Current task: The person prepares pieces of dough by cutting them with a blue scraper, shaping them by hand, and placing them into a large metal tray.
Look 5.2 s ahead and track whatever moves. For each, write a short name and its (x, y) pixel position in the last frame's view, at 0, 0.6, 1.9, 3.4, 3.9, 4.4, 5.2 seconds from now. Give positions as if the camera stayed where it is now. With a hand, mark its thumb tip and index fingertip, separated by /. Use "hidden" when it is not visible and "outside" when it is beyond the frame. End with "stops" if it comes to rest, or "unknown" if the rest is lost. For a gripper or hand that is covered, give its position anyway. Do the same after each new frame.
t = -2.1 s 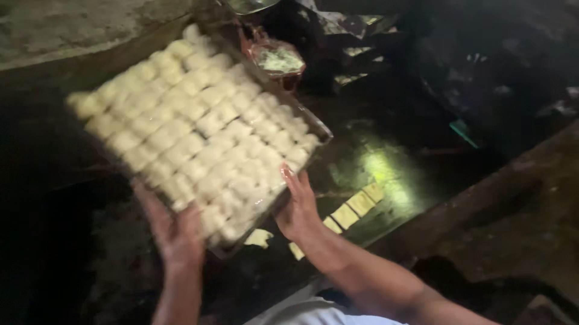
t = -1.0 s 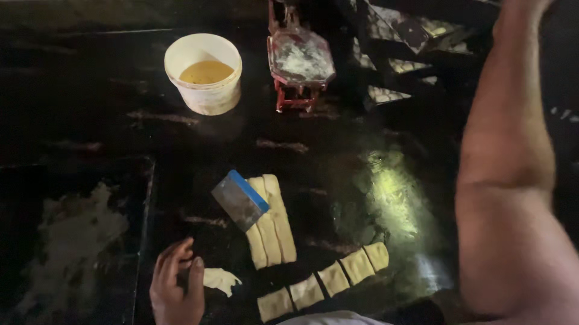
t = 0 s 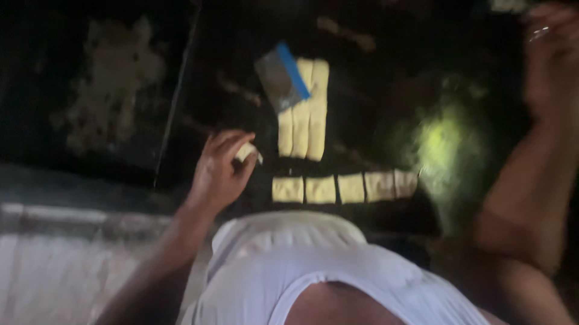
square dough piece: (288, 190) (282, 234) (309, 211) (264, 200) (264, 175) (273, 186) (277, 231)
pale irregular dough scrap: (248, 153) (222, 206) stops
left hand: (254, 156)/(252, 138) (276, 243)/(275, 232) (312, 235)/(308, 217) (263, 209)/(266, 197) (266, 182)/(260, 167) (272, 196)/(274, 181) (266, 228)/(259, 190)

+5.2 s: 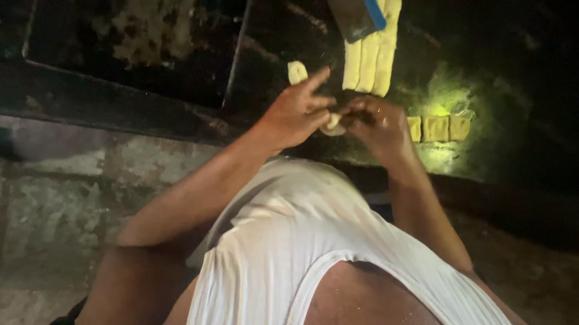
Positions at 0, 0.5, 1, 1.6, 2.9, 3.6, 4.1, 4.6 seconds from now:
square dough piece: (333, 124) (357, 125) (305, 103) (267, 102) (269, 89) stops
square dough piece: (413, 135) (413, 135) (413, 135) (413, 135) (313, 64) (340, 100) (353, 95) (336, 92)
left hand: (327, 114)/(327, 72) (258, 124)/(251, 115) (269, 87)/(268, 79) (271, 107)/(268, 100) (314, 69)/(310, 52) (343, 87)/(350, 94) (345, 106)/(330, 98) (335, 94)/(345, 91)
right hand: (346, 117)/(342, 106) (358, 138)/(363, 114) (316, 117)/(326, 99) (439, 118)/(435, 110) (315, 129)/(314, 120) (334, 121)/(348, 102) (361, 90)/(364, 81) (331, 122)/(343, 103)

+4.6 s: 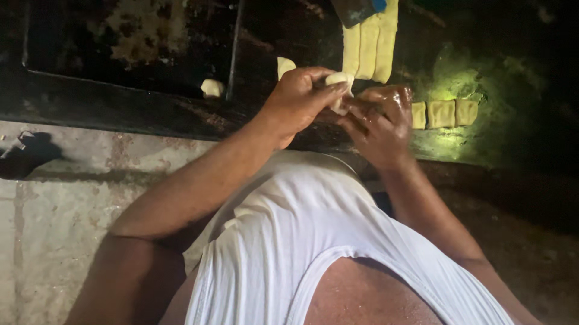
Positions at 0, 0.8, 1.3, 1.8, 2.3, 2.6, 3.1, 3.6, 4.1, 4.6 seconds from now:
square dough piece: (339, 88) (341, 102) (339, 115) (323, 99) (261, 96) (251, 97) (231, 88) (203, 75) stops
square dough piece: (417, 116) (417, 116) (417, 116) (417, 116) (417, 116) (417, 116) (417, 116) (364, 105) (304, 37) (334, 68)
left hand: (339, 90)/(349, 87) (336, 106)/(346, 102) (277, 63)/(266, 20) (257, 75)/(249, 46) (266, 96)/(263, 89) (256, 84)/(254, 79) (251, 71)/(256, 51) (336, 113)/(338, 97) (313, 50)/(302, 25) (336, 83)/(341, 70)
right hand: (335, 119)/(347, 99) (349, 93)/(354, 90) (362, 100)/(361, 92) (316, 112)/(330, 84) (360, 92)/(357, 88) (407, 114)/(401, 106) (488, 101)/(486, 86) (370, 121)/(378, 104) (313, 76)/(313, 58) (349, 89)/(350, 77)

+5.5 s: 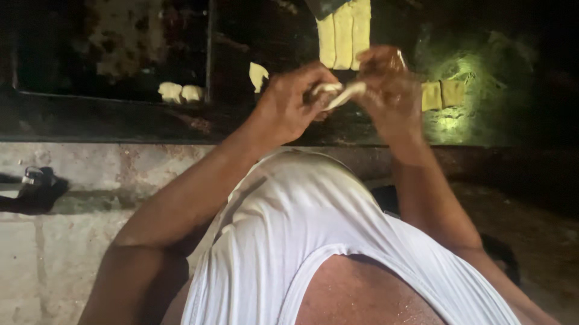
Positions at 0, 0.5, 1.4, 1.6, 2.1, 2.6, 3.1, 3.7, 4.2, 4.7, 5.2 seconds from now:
square dough piece: (340, 93) (342, 85) (336, 108) (345, 106) (289, 73) (209, 96) (141, 94) stops
square dough piece: (431, 96) (431, 96) (431, 96) (431, 96) (431, 96) (431, 96) (431, 96) (333, 103) (298, 105) (305, 107) (256, 106)
left hand: (331, 96)/(329, 87) (339, 99)/(345, 88) (275, 79)/(270, 48) (225, 92)/(211, 73) (227, 102)/(219, 91) (226, 97)/(227, 83) (220, 63)/(221, 42) (336, 114)/(332, 93) (315, 97)/(318, 89) (317, 107)/(324, 97) (297, 108)/(297, 101)
right hand: (343, 92)/(346, 85) (351, 87)/(350, 77) (351, 95)/(348, 85) (345, 116)/(346, 90) (296, 83)/(306, 61) (327, 83)/(327, 76) (502, 96)/(496, 82) (358, 109)/(363, 86) (315, 120)/(321, 106) (338, 99)/(339, 95) (304, 99)/(293, 77)

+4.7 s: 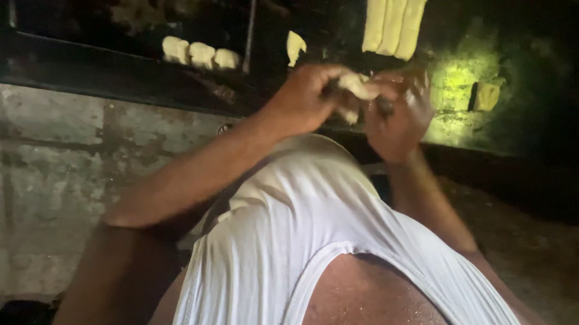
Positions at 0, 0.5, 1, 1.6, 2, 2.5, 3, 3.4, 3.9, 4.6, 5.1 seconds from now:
square dough piece: (356, 88) (313, 81) (186, 64) (190, 50) (163, 50) (157, 45) (147, 36) stops
square dough piece: (487, 96) (487, 96) (487, 96) (487, 96) (487, 96) (487, 96) (508, 101) (328, 60) (329, 24) (348, 71) (356, 68)
left hand: (345, 92)/(353, 81) (326, 90)/(326, 83) (204, 33)/(202, 14) (213, 48)/(208, 37) (174, 43)/(174, 34) (137, 47)/(135, 37) (262, 77)/(266, 54) (315, 60)/(316, 57) (337, 46)/(339, 26) (351, 59)/(356, 64) (352, 86)/(338, 81)
right hand: (368, 86)/(371, 81) (335, 81)/(329, 56) (255, 52)/(259, 26) (407, 69)/(403, 60) (457, 97)/(454, 95) (536, 94)/(535, 79) (468, 112)/(486, 104) (339, 72)/(343, 61) (345, 86)/(348, 67) (347, 97)/(356, 73) (366, 73)/(365, 54)

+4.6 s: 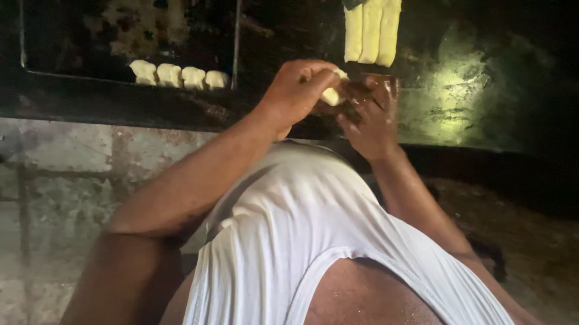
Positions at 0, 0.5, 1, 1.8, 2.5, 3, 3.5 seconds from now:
square dough piece: (333, 88) (339, 86) (313, 88) (326, 81) (331, 92) (349, 110) (193, 71)
left hand: (339, 76)/(343, 79) (340, 101)/(327, 97) (304, 91)/(291, 96) (323, 80)/(329, 84) (292, 62)/(276, 15) (169, 74)/(158, 52) (171, 71)/(173, 64)
right hand: (339, 110)/(345, 88) (353, 88)/(351, 71) (385, 75)/(388, 66) (329, 110)/(345, 88) (346, 75)/(341, 64) (349, 114)/(355, 94) (223, 99)/(221, 85)

